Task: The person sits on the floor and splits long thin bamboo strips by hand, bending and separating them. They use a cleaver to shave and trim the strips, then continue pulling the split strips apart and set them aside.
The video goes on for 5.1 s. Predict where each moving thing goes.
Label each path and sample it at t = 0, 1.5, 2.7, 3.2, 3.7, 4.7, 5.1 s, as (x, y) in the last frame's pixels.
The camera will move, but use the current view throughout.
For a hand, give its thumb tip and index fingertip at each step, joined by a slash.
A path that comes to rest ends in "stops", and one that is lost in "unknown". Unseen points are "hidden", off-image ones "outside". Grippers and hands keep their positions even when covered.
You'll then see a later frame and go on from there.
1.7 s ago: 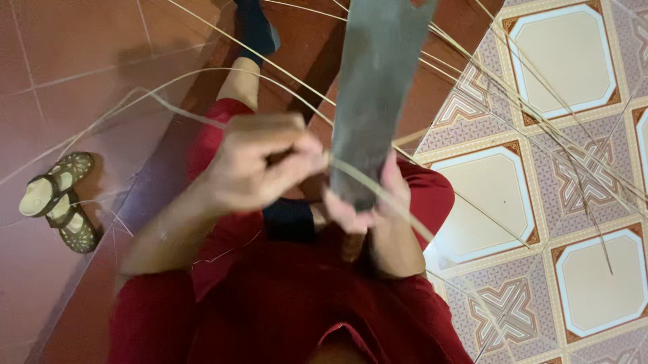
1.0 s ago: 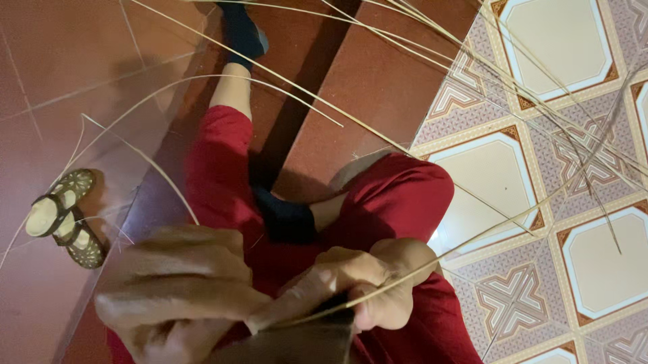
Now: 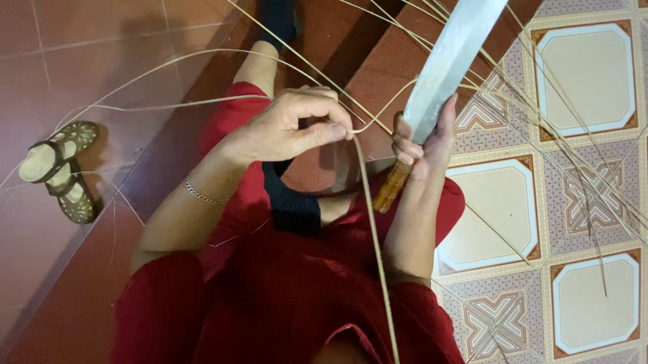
steel cleaver with wooden handle: (430, 91) (375, 110) (356, 121) (369, 109) (391, 95) (380, 121) (289, 338)
long split bamboo strip: (354, 133) (328, 135) (270, 131) (262, 97) (331, 101) (333, 159) (304, 294)
left hand: (342, 133)/(344, 132) (320, 140)/(322, 140) (268, 126)/(264, 141) (257, 96)/(260, 108) (323, 101)/(327, 97) (323, 154)/(324, 152) (284, 280)/(291, 273)
right hand: (461, 99)/(415, 82) (399, 120)/(344, 123) (375, 108)/(339, 115) (391, 103)/(352, 120) (417, 118)/(361, 108) (404, 183)/(338, 158) (410, 303)/(310, 276)

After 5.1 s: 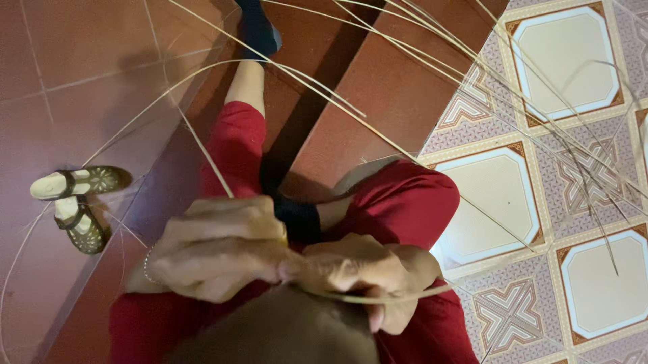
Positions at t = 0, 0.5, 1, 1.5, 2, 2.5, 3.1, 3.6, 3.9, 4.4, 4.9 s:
steel cleaver with wooden handle: (289, 329) (368, 281) (438, 98) (367, 89) (367, 89) (370, 98) (378, 110) (379, 96) (361, 95) (344, 117) outside
long split bamboo strip: (299, 285) (280, 255) (315, 158) (332, 140) (327, 128) (313, 131) (287, 125) (252, 86) (304, 109) (305, 159) (276, 344)
left hand: (277, 272)/(283, 265) (258, 231)/(245, 213) (281, 136)/(280, 136) (318, 142)/(315, 140) (301, 124)/(302, 123) (296, 137)/(299, 136) (271, 132)/(277, 132) (243, 94)/(246, 93) (298, 112)/(300, 112) (296, 158)/(296, 163) (254, 333)/(258, 318)
right hand: (399, 285)/(306, 271) (421, 278)/(324, 283) (445, 148)/(382, 131) (391, 91)/(347, 85) (384, 85)/(351, 82) (390, 90)/(361, 102) (397, 95)/(368, 99) (403, 100)/(359, 94) (383, 103)/(328, 110) (364, 132)/(310, 136) (440, 306)/(340, 308)

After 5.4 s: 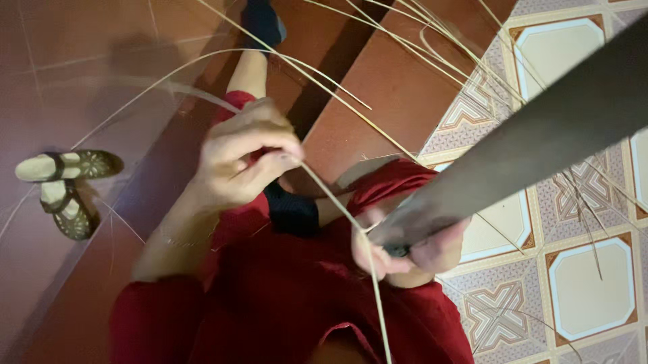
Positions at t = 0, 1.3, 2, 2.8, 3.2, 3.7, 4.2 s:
steel cleaver with wooden handle: (496, 172) (378, 88) (389, 93) (324, 111) (321, 113) (304, 107) (304, 113)
long split bamboo strip: (329, 194) (335, 123) (307, 109) (296, 121) (295, 119) (275, 113) (263, 129)
left hand: (298, 154)/(296, 151) (323, 122)/(317, 135) (285, 116)/(292, 120) (280, 122)/(280, 121) (283, 121)/(284, 116) (271, 124)/(267, 117) (258, 139)/(250, 135)
right hand: (471, 223)/(389, 209) (398, 85)/(364, 89) (408, 82)/(380, 81) (344, 109)/(301, 118) (338, 101)/(299, 112) (312, 90)/(284, 102) (309, 96)/(283, 105)

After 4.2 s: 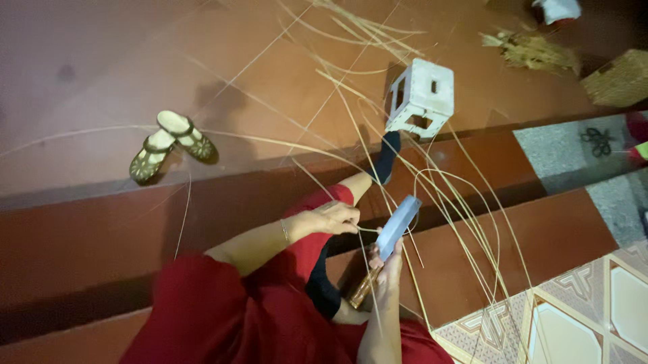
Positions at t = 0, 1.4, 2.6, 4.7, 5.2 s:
steel cleaver with wooden handle: (390, 241) (383, 252) (351, 258) (386, 286) (398, 285)
long split bamboo strip: (360, 229) (396, 239) (421, 245) hidden hidden
left hand: (356, 231)/(352, 225) (383, 237)/(380, 234) (402, 238)/(400, 238) (396, 189)/(399, 187) (402, 194)/(407, 191)
right hand: (404, 234)/(380, 226) (419, 270)/(389, 254) (399, 253)/(364, 246) (412, 285)/(432, 296) (436, 305)/(432, 315)

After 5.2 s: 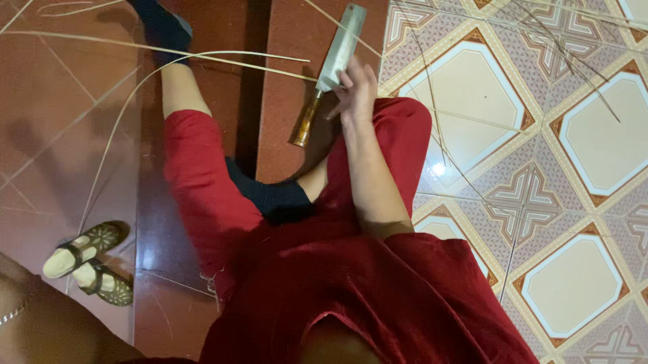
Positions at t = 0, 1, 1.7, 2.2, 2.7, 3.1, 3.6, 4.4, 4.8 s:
long split bamboo strip: hidden (388, 4) outside outside outside stops
long curved bamboo strip: (122, 109) (122, 109) (122, 109) (122, 109) (122, 109) (121, 95) (128, 74) (169, 96) (164, 89)
left hand: (188, 22)/(184, 10) outside outside outside unknown
right hand: (354, 56)/(367, 60) outside/(421, 3) outside outside outside outside outside outside outside

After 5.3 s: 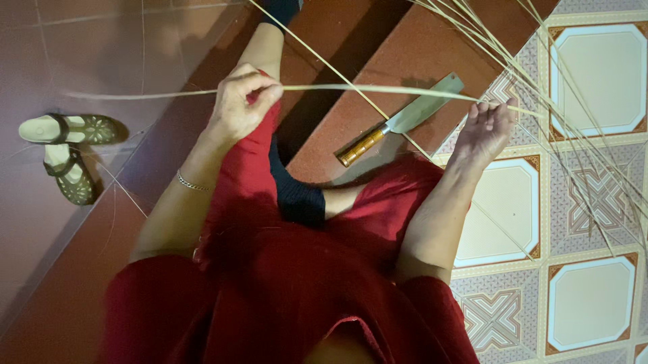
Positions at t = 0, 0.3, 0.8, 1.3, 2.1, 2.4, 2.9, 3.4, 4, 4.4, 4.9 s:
steel cleaver with wooden handle: (403, 119) (403, 119) (403, 119) (403, 119) (402, 123) (411, 123) (466, 106) (496, 60) (437, 70) (443, 73) (445, 79)
long curved bamboo strip: (202, 93) (194, 94) (166, 95) (190, 129) (171, 158) (159, 157) (156, 127) (190, 90) (193, 67) (186, 72) (186, 67)
left hand: (277, 91)/(275, 86) (241, 83)/(240, 83) (202, 89)/(192, 95) (352, 131)/(356, 118) (328, 124)/(328, 121) (320, 117)/(318, 116) (335, 113)/(335, 109) (371, 104)/(369, 100) (373, 98)/(370, 97) (374, 105)/(376, 104) (376, 115)/(377, 109)
right hand: (504, 105)/(512, 98) (481, 99)/(482, 104) (436, 102)/(430, 106) (333, 131)/(330, 128) (371, 125)/(409, 123) (390, 123)/(421, 117) (455, 139)/(420, 133) (489, 126)/(427, 111) (443, 131)/(382, 92) (447, 137)/(382, 98) (447, 143)/(381, 104)

